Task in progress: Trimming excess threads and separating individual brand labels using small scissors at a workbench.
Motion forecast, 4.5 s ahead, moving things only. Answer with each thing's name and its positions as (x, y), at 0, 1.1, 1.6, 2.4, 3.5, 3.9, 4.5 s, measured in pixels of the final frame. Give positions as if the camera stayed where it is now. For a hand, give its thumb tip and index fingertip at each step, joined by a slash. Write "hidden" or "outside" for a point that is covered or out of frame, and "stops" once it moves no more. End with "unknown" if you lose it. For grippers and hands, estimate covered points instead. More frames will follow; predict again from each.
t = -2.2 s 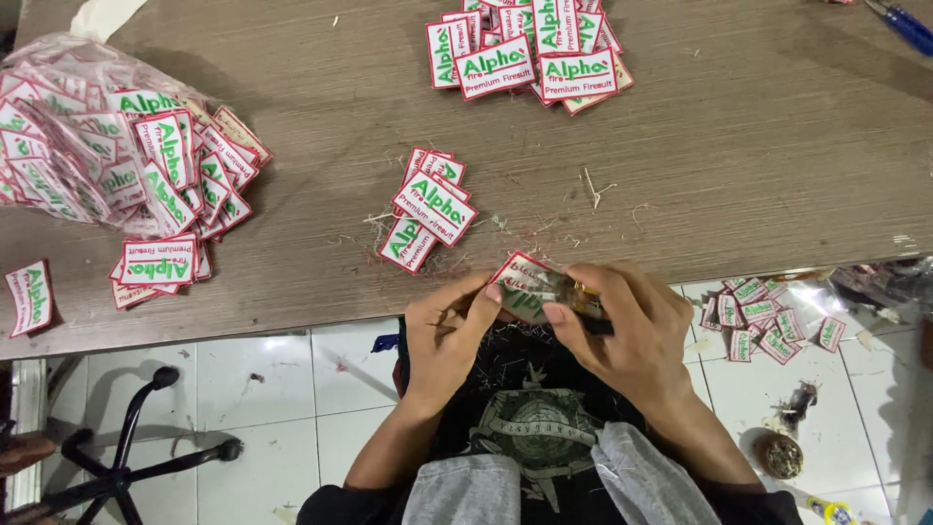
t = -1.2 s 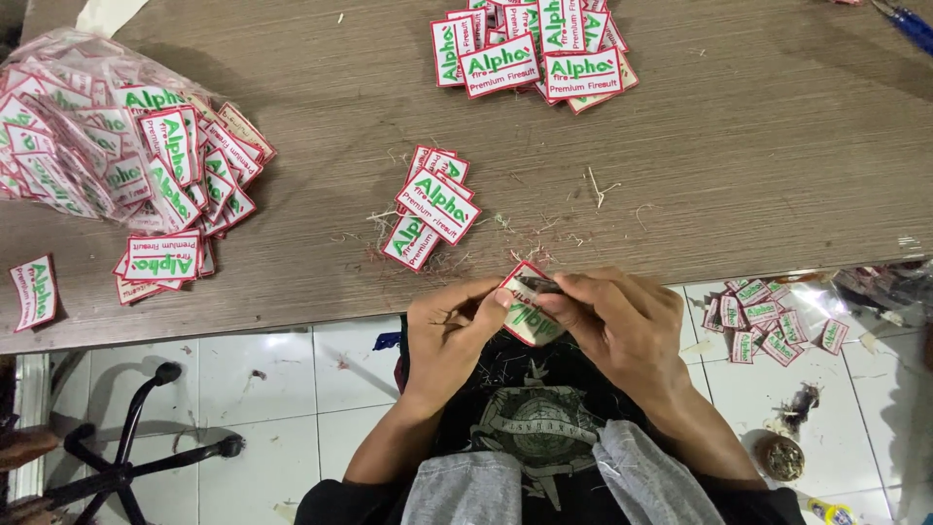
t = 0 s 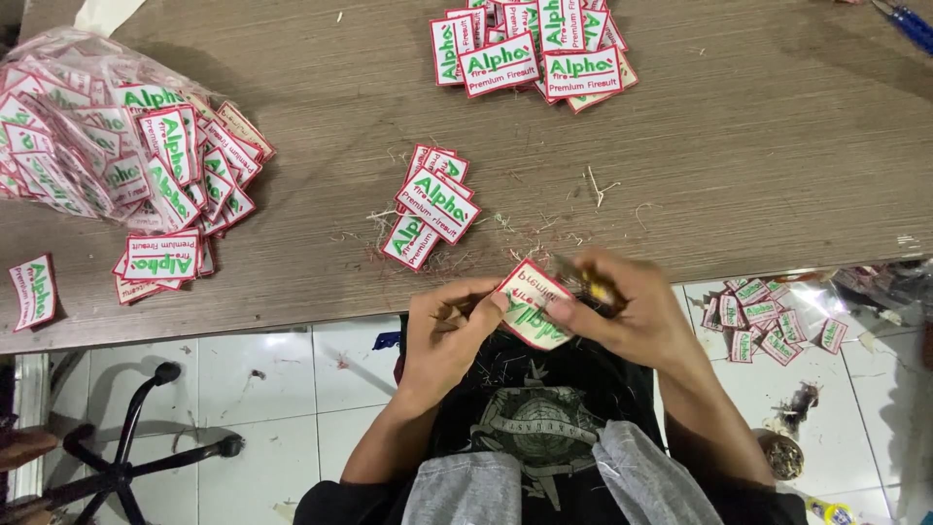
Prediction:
red-bordered Alpha label: (535, 306) (490, 256) (491, 255) (478, 265) (520, 294) (551, 267) (534, 270)
yellow-handled thread snips: (588, 279) (593, 268) (599, 277) (586, 282) (603, 265) (646, 250) (612, 265)
left hand: (503, 293)/(511, 279) (493, 264)/(501, 266) (495, 270)/(499, 258) (525, 287)/(517, 279) (431, 259)/(456, 241) (466, 275)/(477, 278) (484, 274)/(488, 263)
right hand: (550, 303)/(567, 294) (533, 309)/(555, 239) (559, 273)/(564, 265) (563, 293)/(575, 267) (565, 269)/(574, 277) (609, 246)/(607, 253) (573, 257)/(578, 264)

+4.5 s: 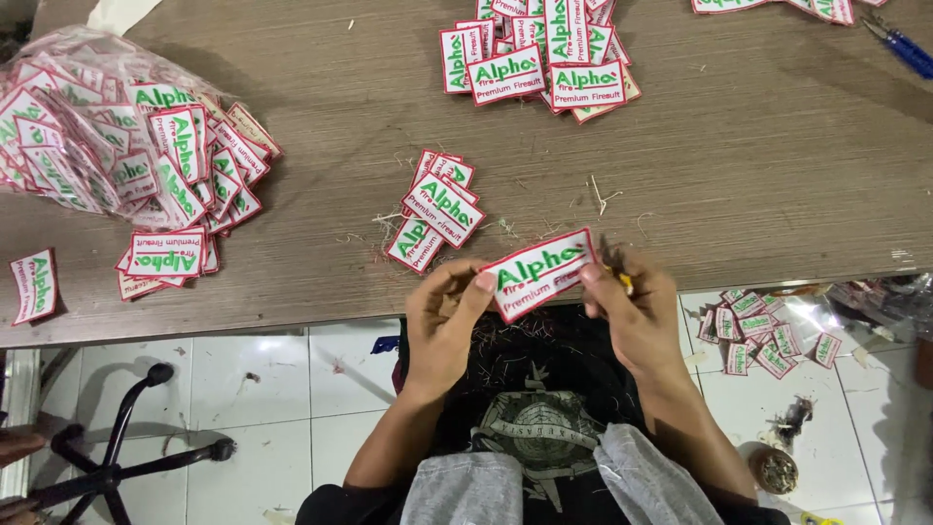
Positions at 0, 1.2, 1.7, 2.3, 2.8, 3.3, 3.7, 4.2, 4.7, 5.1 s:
red-bordered Alpha label: (541, 274) (543, 299) (550, 274) (498, 312) (501, 317) (503, 321) (509, 324) (514, 327) (529, 340) (526, 349)
yellow-handled thread snips: (617, 271) (601, 287) (626, 259) (575, 283) (575, 299) (580, 301) (585, 300) (586, 286) (598, 304) (561, 308)
left hand: (492, 276)/(495, 266) (519, 302)/(513, 246) (456, 260)/(484, 258) (493, 292)/(501, 296) (499, 292)/(507, 304) (503, 296)/(510, 313) (507, 298)/(513, 317) (512, 301)/(516, 322) (534, 308)/(535, 326) (528, 316)/(532, 336)
right hand: (579, 262)/(583, 270) (580, 263)/(581, 262) (596, 252)/(593, 261) (578, 278)/(563, 300) (568, 286)/(573, 313) (575, 294)/(580, 322) (575, 292)/(581, 322) (581, 286)/(589, 316) (567, 292)/(576, 323) (558, 318)/(572, 293)

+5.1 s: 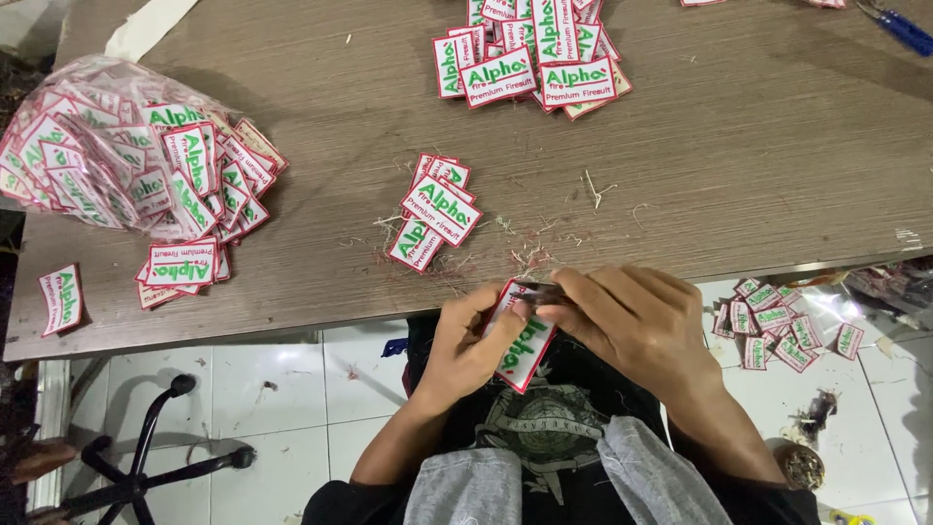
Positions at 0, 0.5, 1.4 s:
red-bordered Alpha label: (519, 338) (521, 345) (566, 270)
yellow-handled thread snips: (548, 295) (556, 286) (638, 247)
right hand: (545, 304)/(558, 280) (556, 295)/(566, 283) (601, 231)/(602, 254)

